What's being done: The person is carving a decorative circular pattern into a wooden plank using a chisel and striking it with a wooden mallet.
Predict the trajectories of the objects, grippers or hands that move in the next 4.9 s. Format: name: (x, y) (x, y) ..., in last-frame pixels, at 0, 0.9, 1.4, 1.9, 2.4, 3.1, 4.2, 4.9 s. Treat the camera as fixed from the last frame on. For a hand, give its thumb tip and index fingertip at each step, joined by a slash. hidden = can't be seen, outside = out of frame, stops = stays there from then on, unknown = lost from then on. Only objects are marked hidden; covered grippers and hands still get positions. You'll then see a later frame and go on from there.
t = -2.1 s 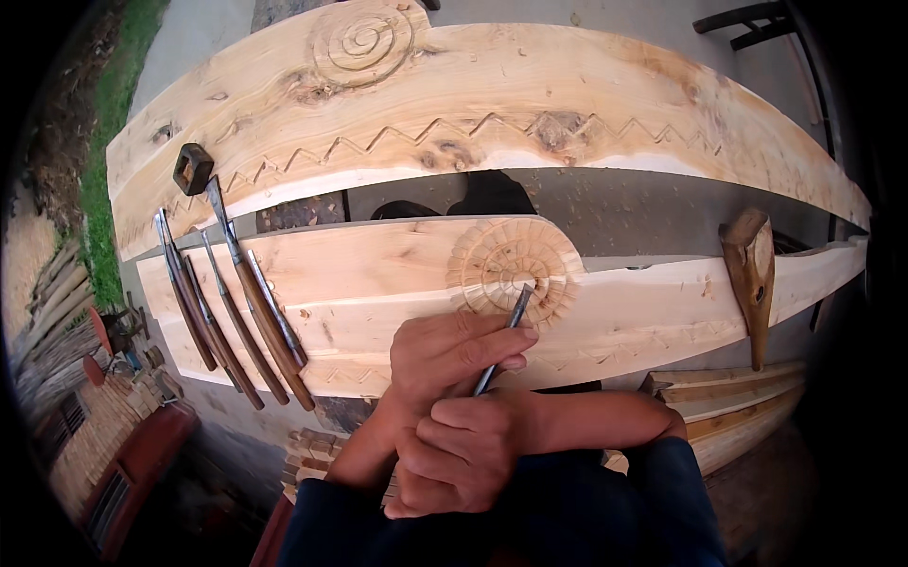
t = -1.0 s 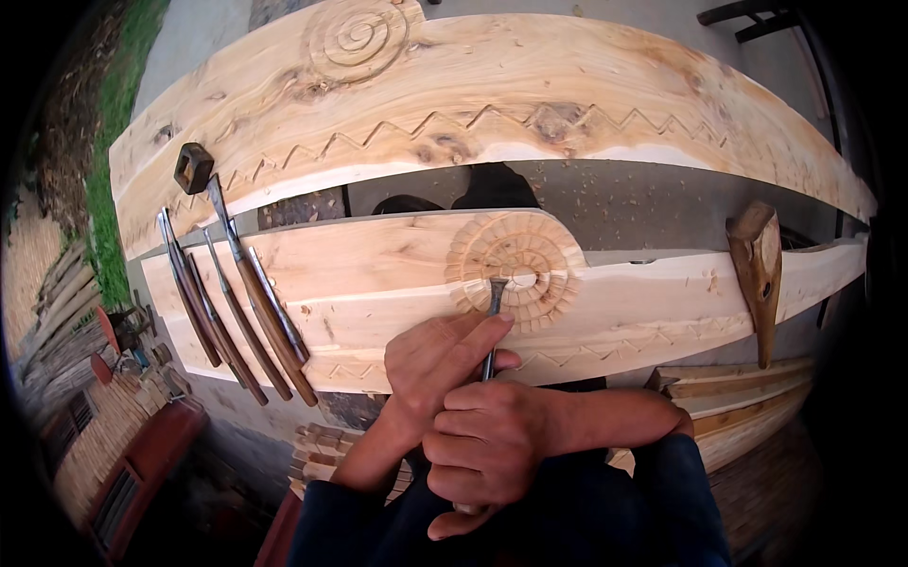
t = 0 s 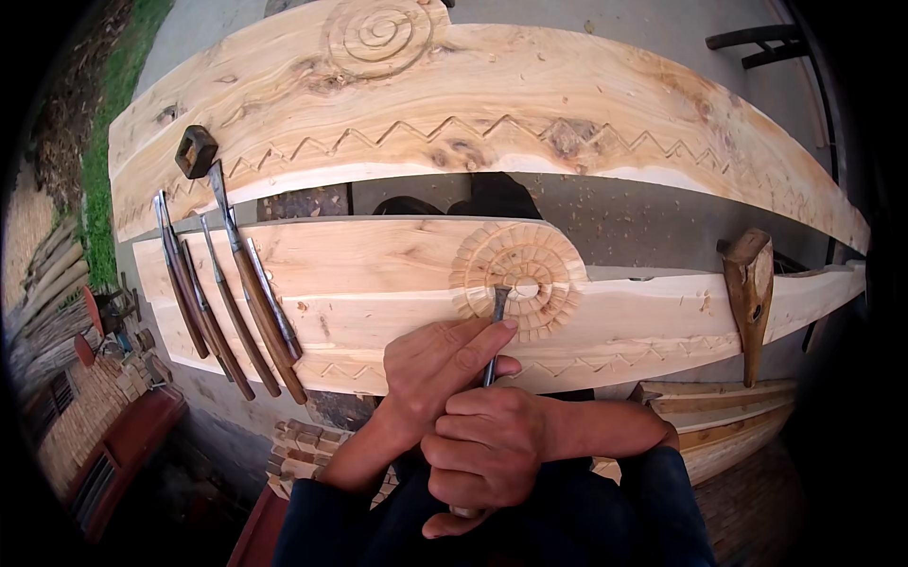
wooden-handled carving chisel: (488, 381) (488, 376) (489, 401) (547, 403) (550, 389) (562, 377) (594, 385) (588, 377)
left hand: (515, 357)/(514, 321) (511, 356)/(513, 318) (516, 373)/(513, 340) (539, 357)/(540, 335) (530, 342)/(533, 326) (534, 338)/(540, 317) (558, 349)/(562, 325) (546, 341)/(556, 317)
right hand: (420, 521)/(469, 467) (424, 515)/(466, 466) (433, 534)/(477, 490) (612, 546)/(555, 495) (639, 552)/(578, 481) (703, 503)/(598, 475) (734, 483)/(648, 462) (727, 487)/(639, 454)

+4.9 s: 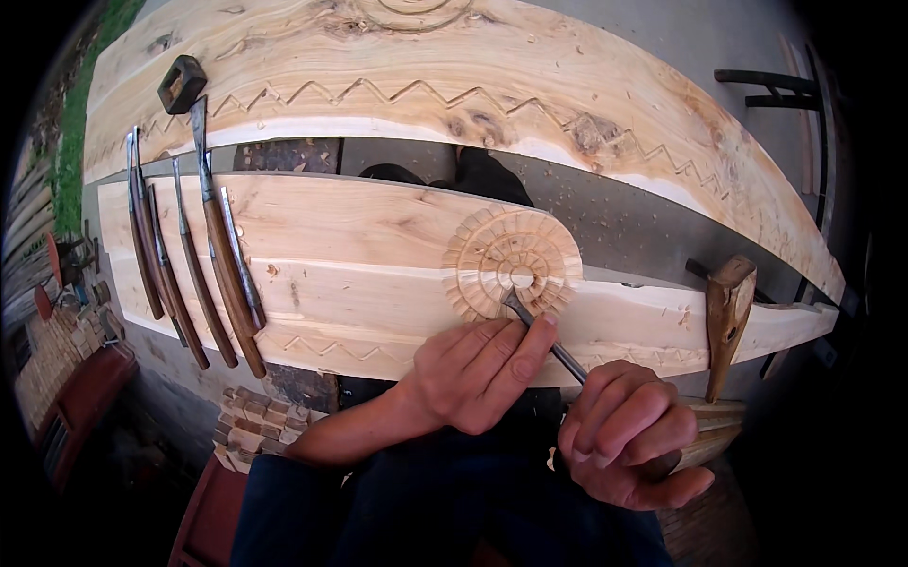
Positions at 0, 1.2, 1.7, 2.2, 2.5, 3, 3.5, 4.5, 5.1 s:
wooden-handled carving chisel: (580, 377) (592, 444) (430, 454) (405, 360) (405, 355) (406, 354) (404, 347) (402, 355) (405, 348)
left hand: (532, 334)/(549, 311) (548, 394)/(557, 363) (489, 438)/(495, 404) (454, 466)/(468, 423) (459, 461)/(473, 412) (461, 461)/(474, 402) (457, 460)/(469, 391) (464, 456)/(470, 368) (461, 451)/(465, 351)
right hand: (711, 493)/(628, 458) (593, 561)/(624, 451) (386, 506)/(416, 449) (329, 444)/(321, 391) (333, 441)/(324, 384) (335, 443)/(341, 382) (331, 437)/(333, 372) (327, 443)/(332, 384) (327, 438)/(330, 369)

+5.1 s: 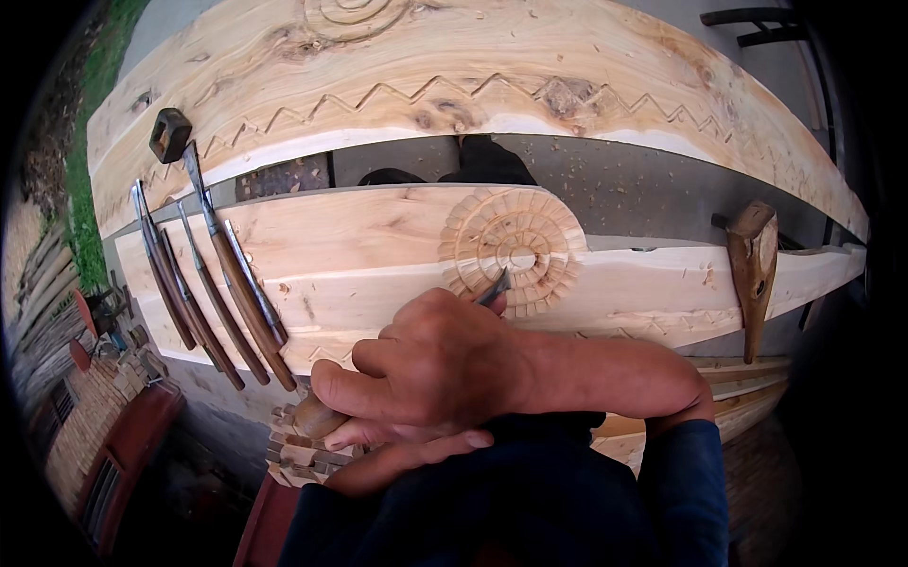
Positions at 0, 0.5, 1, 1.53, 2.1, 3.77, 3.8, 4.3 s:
wooden-handled carving chisel: (418, 344) (420, 329) (422, 347) (419, 344) (422, 341) (405, 301) stops
left hand: (488, 442)/(487, 340) (489, 436)/(483, 327) (492, 435)/(486, 327) (492, 436)/(488, 326) (489, 425)/(484, 312) (453, 347)/(449, 231) (451, 327)/(451, 229) (485, 370)/(455, 229)
right hand: (347, 440)/(342, 373) (344, 421)/(342, 359) (348, 440)/(347, 380) (349, 440)/(344, 376) (341, 424)/(337, 370) (297, 403)/(330, 350) (297, 403)/(332, 351) (294, 400)/(345, 356)

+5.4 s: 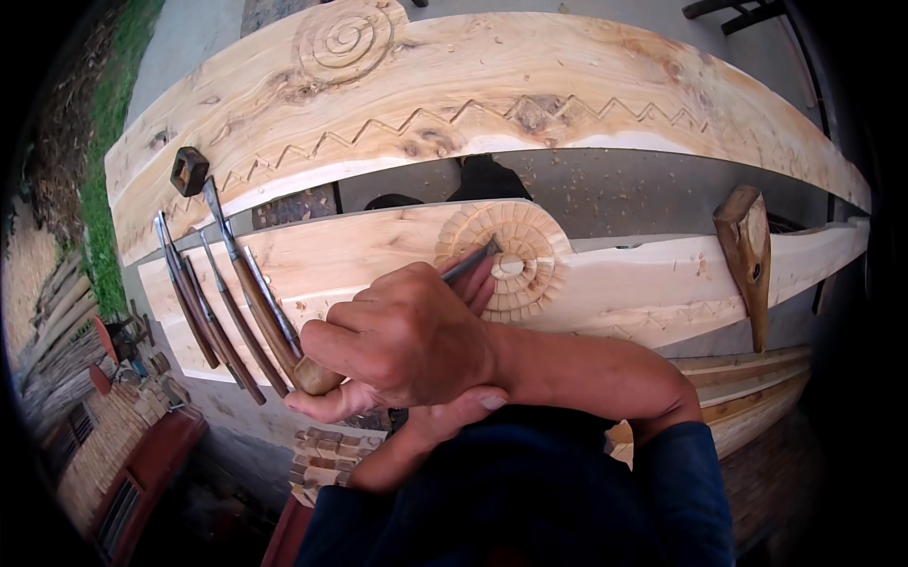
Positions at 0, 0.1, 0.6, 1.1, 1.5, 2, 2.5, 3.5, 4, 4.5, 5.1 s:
wooden-handled carving chisel: (409, 309) (411, 311) (410, 308) (416, 333) (426, 336) (427, 335) (428, 334) (433, 333) (535, 344) (597, 250) (589, 247)
left hand: (493, 386)/(453, 249) (494, 390)/(451, 249) (488, 395)/(448, 254) (405, 321)/(430, 267) (418, 326)/(455, 270) (420, 331)/(454, 263) (428, 339)/(458, 261) (462, 378)/(470, 263) (590, 400)/(516, 305) (618, 378)/(555, 277) (616, 377)/(552, 277)
right hand: (308, 395)/(350, 355) (308, 395)/(352, 356) (310, 395)/(355, 356) (332, 450)/(369, 399) (349, 462)/(387, 405) (347, 455)/(385, 404) (345, 460)/(384, 406) (352, 453)/(392, 405) (668, 498)/(546, 380) (816, 264)/(679, 300) (813, 250)/(673, 291)

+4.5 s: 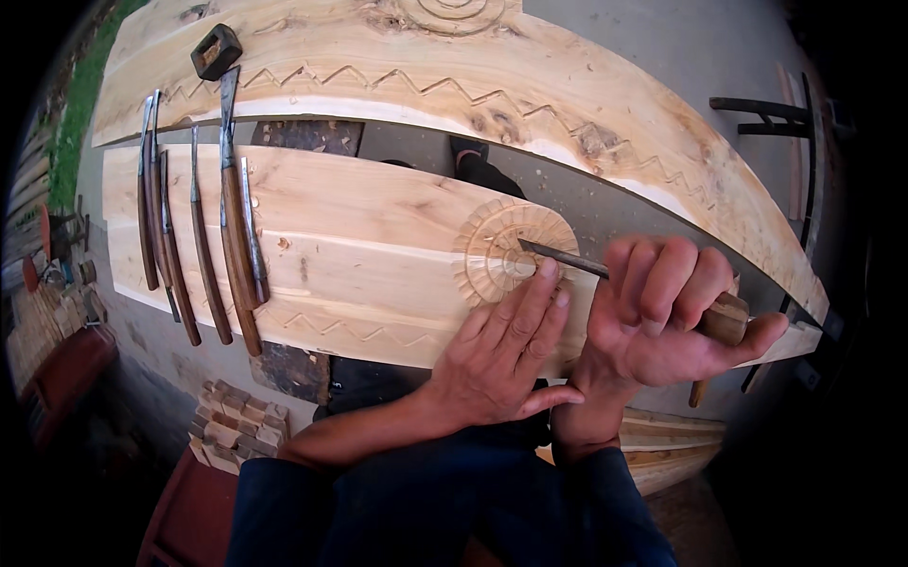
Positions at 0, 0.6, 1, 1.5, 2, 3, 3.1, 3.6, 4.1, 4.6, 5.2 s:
wooden-handled carving chisel: (610, 274) (604, 269) (603, 270) (604, 270) (609, 261) (577, 306) (529, 372) (457, 336) (457, 326) stops
left hand: (584, 395)/(560, 287) (583, 394)/(557, 287) (582, 394)/(556, 286) (583, 393)/(558, 286) (587, 395)/(554, 282) (520, 363)/(496, 289) (502, 345)/(482, 285) (497, 329)/(499, 270) (489, 322)/(494, 263) stops
right hand: (785, 331)/(682, 330) (786, 319)/(681, 322) (787, 321)/(683, 321) (788, 321)/(684, 321) (787, 268)/(683, 292) (721, 394)/(562, 343) (550, 536)/(496, 395) (338, 472)/(405, 421) (341, 470)/(409, 411) (341, 464)/(410, 410) (360, 446)/(409, 408)

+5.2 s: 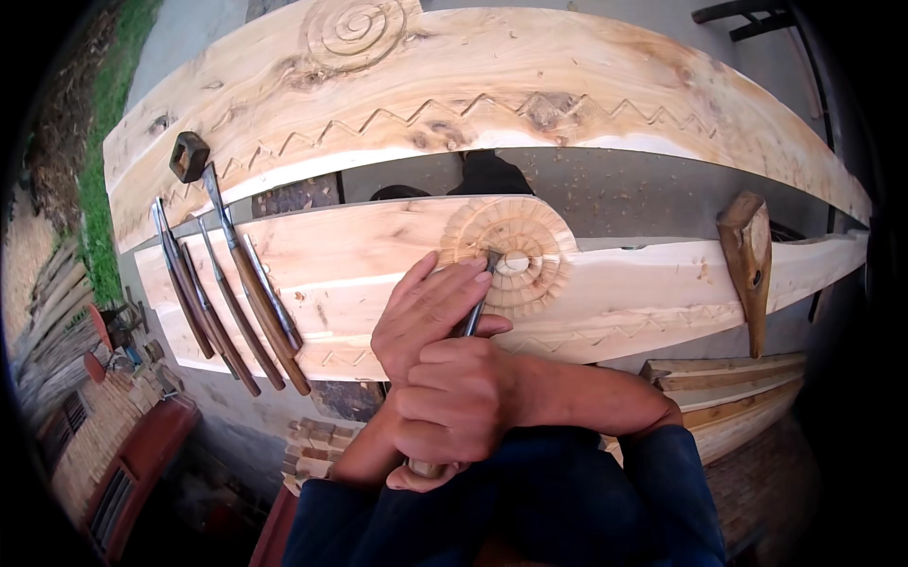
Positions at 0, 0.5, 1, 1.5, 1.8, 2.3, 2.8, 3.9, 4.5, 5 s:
wooden-handled carving chisel: (464, 340) (468, 338) (447, 363) (465, 375) (470, 365) (470, 355) (470, 355) (584, 249) (593, 220) (580, 230)
left hand: (501, 321)/(486, 270) (490, 328)/(479, 277) (490, 331)/(459, 284) (510, 337)/(480, 294) (513, 334)/(480, 284) (509, 331)/(481, 284) (508, 333)/(480, 285) (571, 353)/(551, 303) (599, 353)/(572, 273) (599, 350)/(572, 271)
right hand: (392, 462)/(430, 423) (392, 471)/(430, 422) (373, 486)/(425, 447) (414, 523)/(447, 463) (421, 521)/(454, 454) (419, 514)/(451, 445) (419, 513)/(451, 444) (807, 166)/(682, 268) unknown

